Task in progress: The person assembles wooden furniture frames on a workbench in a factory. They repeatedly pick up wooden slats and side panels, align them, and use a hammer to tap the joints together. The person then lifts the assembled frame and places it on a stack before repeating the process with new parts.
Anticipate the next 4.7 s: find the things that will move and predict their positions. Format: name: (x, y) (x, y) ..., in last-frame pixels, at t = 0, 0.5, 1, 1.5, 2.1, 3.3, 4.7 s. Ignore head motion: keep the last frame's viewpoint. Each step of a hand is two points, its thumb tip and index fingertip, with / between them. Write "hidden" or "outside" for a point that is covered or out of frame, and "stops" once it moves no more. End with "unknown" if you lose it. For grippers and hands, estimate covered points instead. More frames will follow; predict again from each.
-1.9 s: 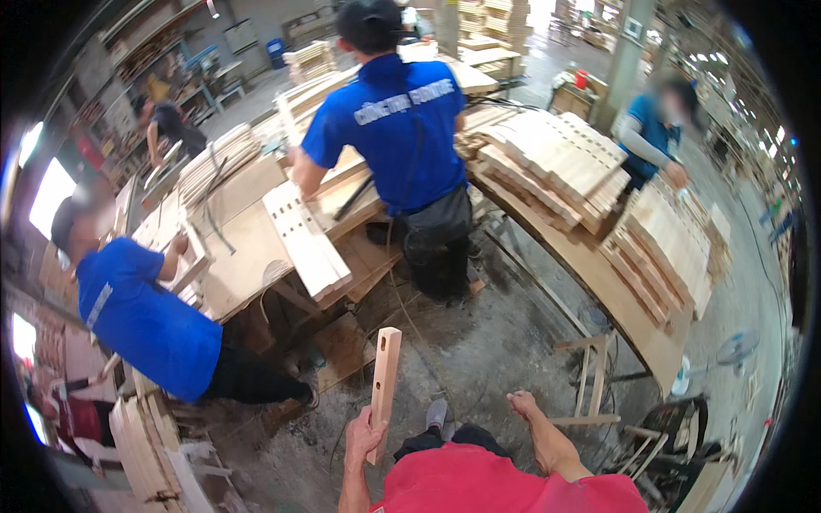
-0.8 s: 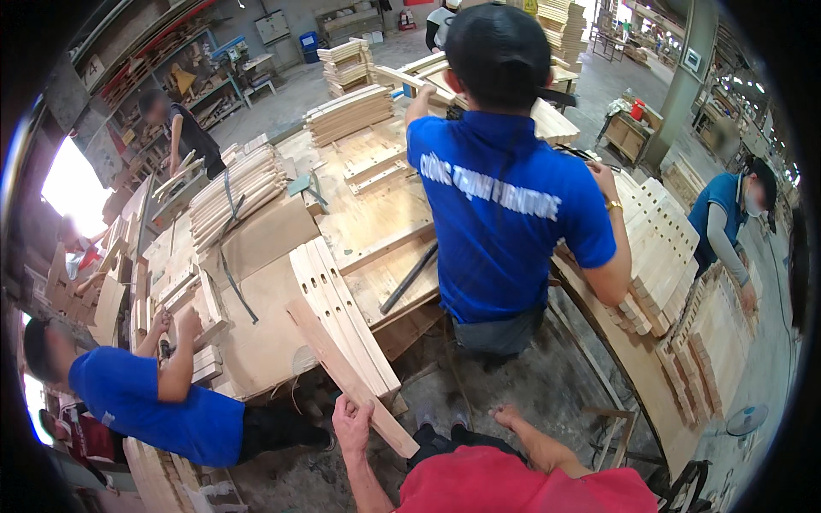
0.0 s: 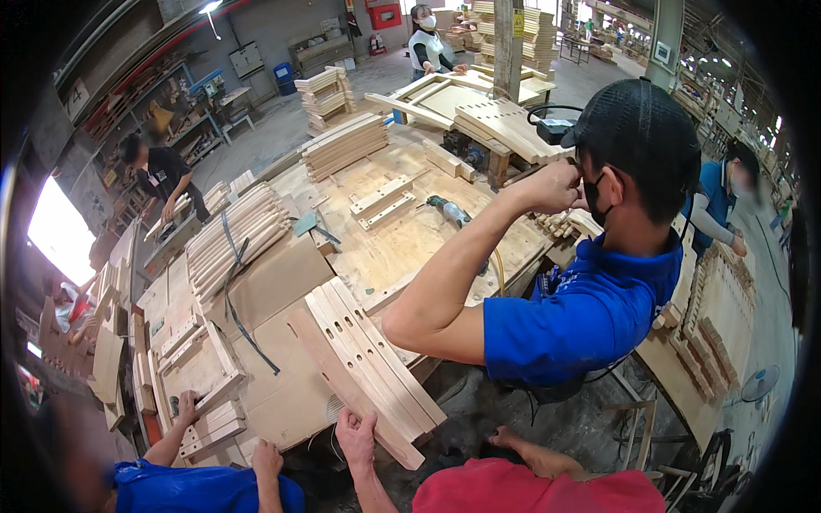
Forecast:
curved wooden leg with slots: (353, 387) (349, 390) (353, 382) (344, 391) (338, 397) (376, 329) (447, 192)
left hand: (372, 413)/(361, 405) (365, 416)/(355, 406) (369, 407)/(359, 399) (363, 421)/(353, 411) (358, 426)/(348, 418) (399, 342)/(390, 339) (350, 322)/(333, 334)
right hand: (479, 438)/(487, 433) (477, 438)/(489, 429) (475, 442)/(485, 431) (467, 452)/(469, 440) (406, 426)/(398, 411) (449, 226)/(450, 228) (462, 212)/(460, 207)

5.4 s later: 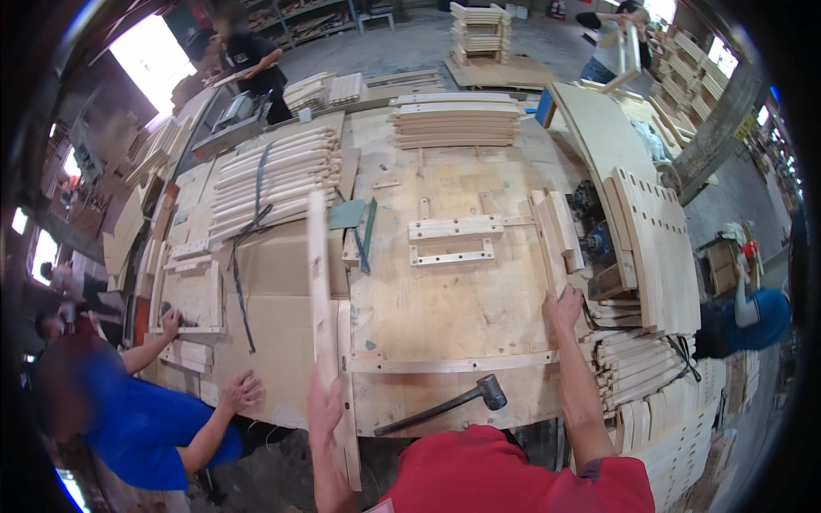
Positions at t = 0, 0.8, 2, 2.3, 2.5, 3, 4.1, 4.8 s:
curved wooden leg with slots: (552, 256) (544, 261) (539, 242) (537, 236) (537, 236) (537, 236) (537, 236) (561, 249)
curved wooden leg with slots: (322, 301) (362, 254) (377, 253) (378, 256) (378, 263) (375, 253) (368, 256) (368, 256)
wide curved wooden slat: (457, 109) (457, 109) (457, 109) (451, 115) (455, 162) (459, 211) (463, 210) (468, 217)
left hand: (342, 381)/(327, 360) (370, 307)/(356, 282) (377, 319)/(366, 301) (378, 330)/(367, 311) (376, 330)/(365, 311) (375, 318)/(364, 300) (434, 222)/(429, 205) (492, 215)/(494, 206)
right hand: (549, 292)/(566, 288) (540, 301)/(557, 291) (479, 118)/(471, 96) (472, 115)/(464, 104) (478, 170)/(465, 151) (454, 219)/(453, 204) (517, 241)/(530, 226) (565, 296)/(585, 284)

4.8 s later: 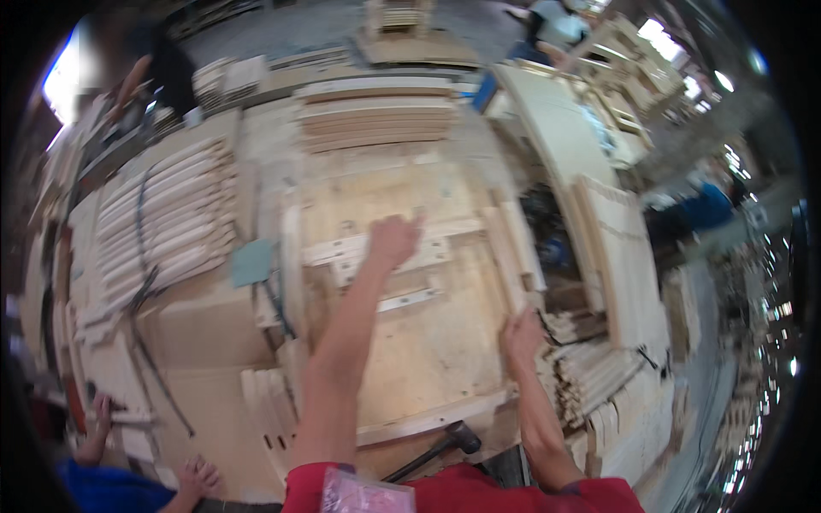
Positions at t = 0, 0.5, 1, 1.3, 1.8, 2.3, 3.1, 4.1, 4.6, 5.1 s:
curved wooden leg with slots: (507, 269) (491, 275) (499, 291) stops
curved wooden leg with slots: (295, 295) (295, 295) (295, 295) (295, 295) (295, 295) (295, 295) (287, 328) (284, 297) stops
thin wooden rail: hidden hidden (589, 352) (573, 339) (550, 416) (386, 340) (388, 289) stops
left hand: (421, 234)/(421, 221) (400, 234)/(393, 226) (380, 325)/(371, 298) (413, 397)/(407, 372) (518, 439)/(516, 425) (431, 368)/(412, 354) (313, 391)/(287, 368) (325, 312)/(305, 290) (346, 254)/(332, 238) (299, 371)/(273, 351)
right hand: (511, 316)/(532, 300) (494, 323)/(512, 306) (566, 360)/(578, 357) (539, 352)/(536, 358) (444, 451)/(445, 443) (365, 336)/(355, 302) (330, 315)/(326, 307) (335, 313)/(333, 299) (462, 290)/(472, 272) (313, 264)/(319, 248)

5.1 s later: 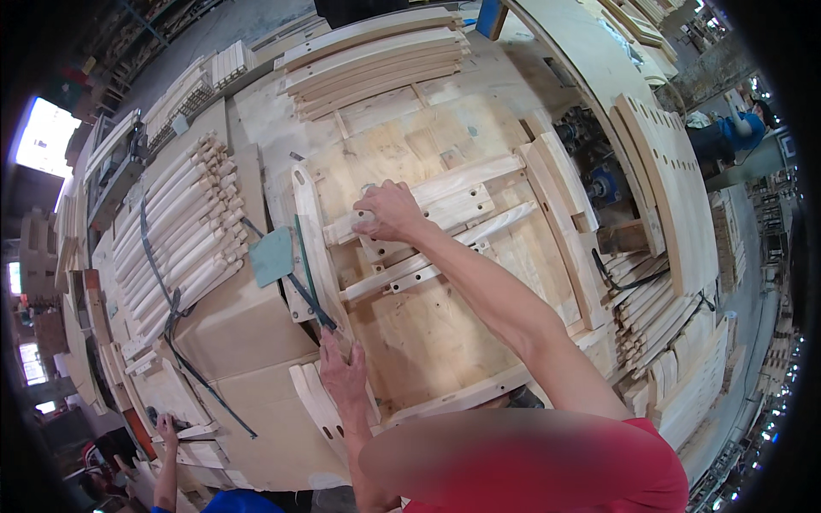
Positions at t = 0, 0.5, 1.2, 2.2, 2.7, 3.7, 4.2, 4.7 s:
curved wooden leg with slots: (564, 231) (564, 231) (562, 233) (550, 238) (558, 232) (546, 230) (547, 235) (541, 239)
curved wooden leg with slots: (323, 276) (323, 271) (333, 292) stops
left hand: (355, 346)/(325, 330) (351, 348)/(324, 332) (458, 186)/(433, 168) (450, 184)/(425, 170) (525, 222)/(520, 208) (519, 223)/(516, 210) (495, 215)/(480, 188) (431, 188)/(412, 188)
right hand: (355, 231)/(359, 211) (355, 229)/(358, 212) (564, 281)/(580, 256) (553, 282)/(567, 271) (558, 282)/(573, 273) (550, 286)/(566, 279) (543, 293)/(561, 282) (545, 295)/(562, 280)

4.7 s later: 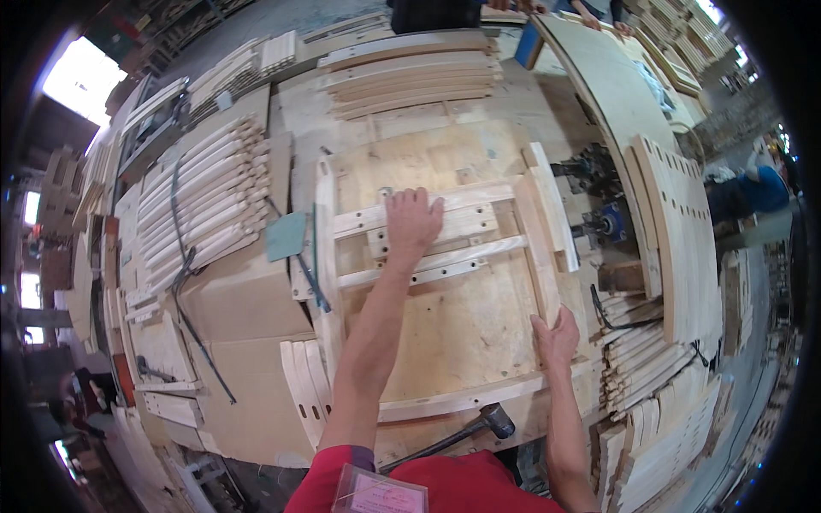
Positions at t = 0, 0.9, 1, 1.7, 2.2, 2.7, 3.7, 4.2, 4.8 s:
curved wooden leg with slots: (539, 263) (535, 254) (539, 255) (539, 255) (539, 255) (550, 263) (719, 191) (706, 116) (673, 113)
curved wooden leg with slots: (328, 272) (328, 272) (328, 272) (330, 279) (329, 268) (335, 278) (627, 107) (616, 40) (595, 15)
wide curved wooden slat: (423, 205) (420, 206) (413, 208) (424, 206) (428, 206) (432, 199) (675, 84) (662, 51) (650, 59)
thin wooden rail: (434, 260) (434, 260) (434, 260) (434, 260) (434, 260) (434, 260) (666, 113) (660, 62) (643, 61)
left hand: (440, 199)/(423, 197) (435, 204)/(419, 200) (427, 209)/(410, 200) (357, 356)/(334, 356) (354, 351)/(329, 350) (357, 343)/(336, 346) (507, 160)/(488, 123) (468, 218)/(450, 184) (438, 287)/(420, 261)
right hand: (536, 318)/(554, 306) (536, 317)/(562, 297) (519, 297)/(547, 270) (382, 246)/(398, 205) (379, 240)/(395, 200) (538, 325)/(559, 307) (727, 212)/(714, 201) (700, 106)/(694, 107) (667, 103)/(658, 102)

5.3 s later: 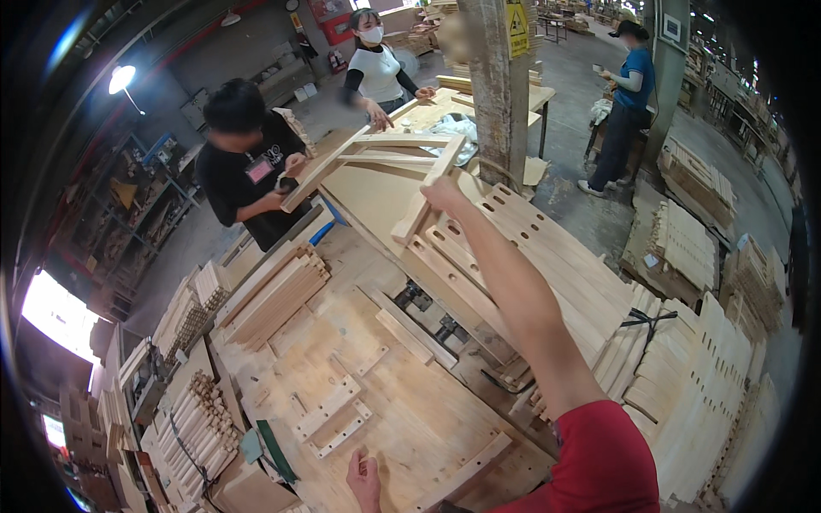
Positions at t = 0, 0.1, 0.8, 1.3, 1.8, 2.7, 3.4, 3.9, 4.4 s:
curved wooden leg with slots: (430, 186) (412, 204) hidden hidden hidden hidden hidden hidden hidden
curved wooden leg with slots: (331, 163) (319, 177) hidden hidden hidden hidden hidden hidden hidden
wide curved wooden slat: (400, 140) (388, 154) hidden hidden hidden hidden hidden hidden hidden
thin wooden rail: (387, 159) (375, 173) hidden hidden hidden hidden hidden hidden hidden
curved wooden leg with slots: hidden hidden outside outside (318, 466) (293, 441) (303, 459) stops
curved wooden leg with slots: (462, 285) (462, 285) (420, 359) (451, 351) (392, 400) (432, 372) (423, 363) (427, 367) (419, 363)
curved wooden leg with slots: hidden (478, 292) (478, 292) (478, 292) (478, 292) (514, 287) (500, 289) stops
wide curved wooden slat: hidden hidden (260, 275) (260, 275) (260, 275) (260, 275) (260, 275) (258, 281) (319, 375)
left hand: (370, 467)/(354, 456) (370, 484)/(352, 475) outside outside (336, 506)/(311, 502) (323, 498)/(302, 488) (281, 409)/(265, 400) (254, 302)/(242, 288) (323, 393)/(306, 379)
right hand: (412, 198)/(420, 191) (432, 202)/(441, 183) (492, 317)/(497, 298) (476, 342)/(481, 325) (413, 412)/(421, 394) (515, 301)/(522, 293) (446, 397)/(453, 373) (453, 407)/(463, 384) (444, 397)/(451, 373)

